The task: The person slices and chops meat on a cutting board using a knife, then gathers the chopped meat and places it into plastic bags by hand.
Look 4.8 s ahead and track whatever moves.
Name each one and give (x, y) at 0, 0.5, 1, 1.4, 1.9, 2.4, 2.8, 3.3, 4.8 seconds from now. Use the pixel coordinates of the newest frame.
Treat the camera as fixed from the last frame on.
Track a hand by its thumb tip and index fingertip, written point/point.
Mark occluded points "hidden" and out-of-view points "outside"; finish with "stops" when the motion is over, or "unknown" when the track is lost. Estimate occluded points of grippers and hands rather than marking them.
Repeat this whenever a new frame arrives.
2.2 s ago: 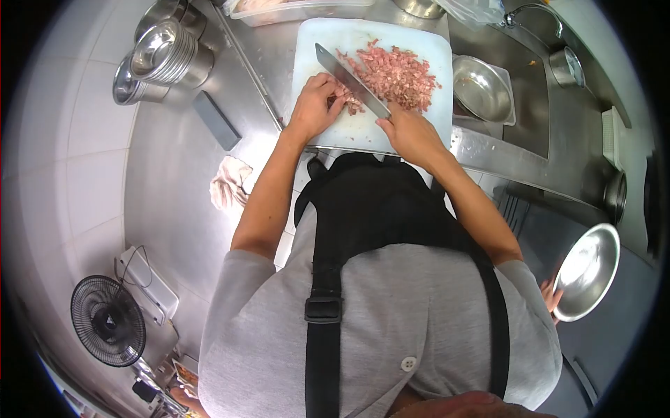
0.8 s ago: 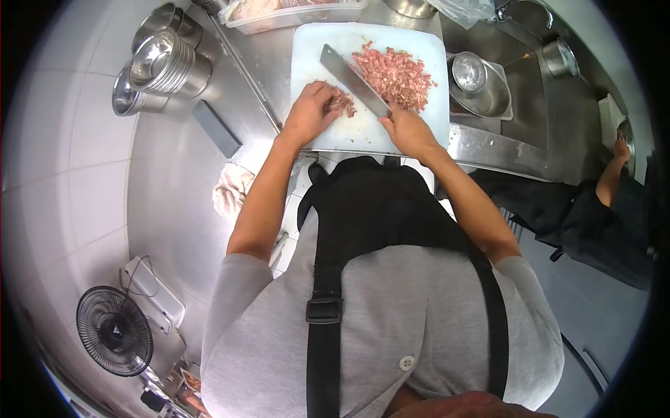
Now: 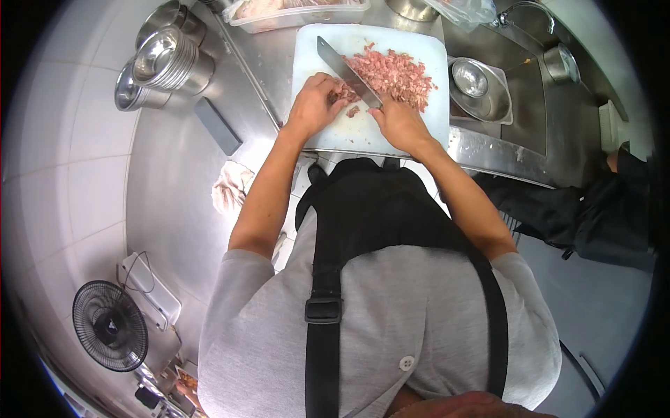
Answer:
cleaver with wooden handle: (356, 79) (343, 85) (341, 85) (340, 90) (334, 87) (336, 84) (325, 92) (331, 91) (392, 71)
left hand: (342, 98)/(337, 88) (338, 98)/(335, 93) (335, 100)/(333, 96) (329, 102)/(328, 98) (313, 119)/(306, 110) (322, 111)/(318, 105) (317, 118)/(315, 114) (324, 133)/(298, 106) (325, 120)/(298, 99)
right hand: (373, 110)/(382, 105) (362, 117)/(372, 110) (362, 114)/(373, 109) (358, 119)/(368, 115) (354, 118)/(364, 112) (358, 117)/(369, 110) (347, 123)/(358, 118) (347, 119)/(358, 121) (408, 108)/(412, 108)

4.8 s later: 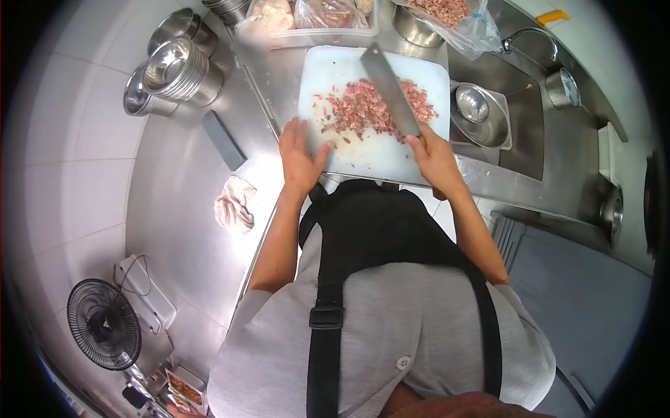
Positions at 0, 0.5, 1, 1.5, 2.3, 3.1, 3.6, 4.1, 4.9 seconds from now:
cleaver with wooden handle: (396, 100) (405, 109) (421, 120) (444, 129) (450, 100) (505, 38) (435, 91) (387, 111) (387, 111)
clear plastic bag of chopped meat: (452, 18) (452, 18) (452, 18) (452, 18) (452, 18) (452, 18) (466, 8) (447, 7) outside
large heap of chopped meat: (375, 109) (393, 108) (415, 105) (402, 104) (452, 34) outside hidden hidden hidden
left hand: (328, 144)/(304, 122) (399, 147)/(392, 109) (418, 159)/(377, 107) (411, 116)/(391, 89) (441, 41)/(436, 32) outside outside outside outside
right hand: (409, 137)/(412, 137) (424, 142)/(424, 152) (434, 148)/(435, 133) (447, 161)/(448, 165) (465, 126)/(467, 125) (526, 63)/(525, 70) (481, 135)/(471, 112) (487, 40)/(480, 43) outside

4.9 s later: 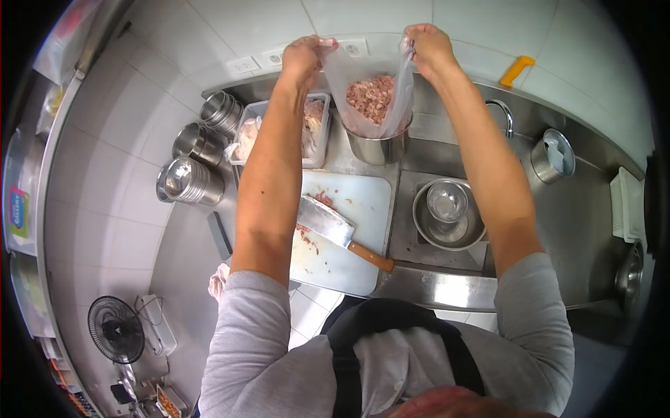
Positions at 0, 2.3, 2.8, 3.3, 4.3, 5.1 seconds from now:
clear plastic bag of chopped meat: (370, 94) hidden (163, 305) (176, 298) (183, 292) (190, 285)

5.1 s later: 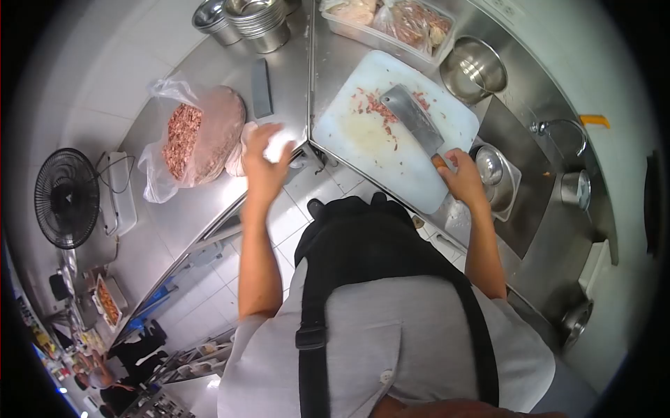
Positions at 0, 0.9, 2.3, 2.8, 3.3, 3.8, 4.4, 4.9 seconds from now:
cleaver with wooden handle: (417, 123) (441, 151) (457, 138) (433, 159) (436, 144) (422, 144) (356, 97) (429, 114)
small handful of chopped meat: (383, 107) (383, 107) (396, 124) (396, 125) (394, 133) (396, 125) (334, 80) (283, 64)
left hand: (281, 145)/(272, 128) (315, 149)/(278, 117) (390, 112)/(378, 88) (384, 170)/(372, 110) (405, 163)/(394, 103) (407, 131)/(397, 101) (331, 67)/(332, 61) (259, 61)/(265, 47)
right hand: (439, 166)/(445, 153) (437, 167)/(445, 152) (458, 176)/(464, 160) (435, 179)/(440, 162) (432, 184)/(433, 185) (411, 177)/(416, 180) (370, 143)/(380, 139) (432, 153)/(436, 135)

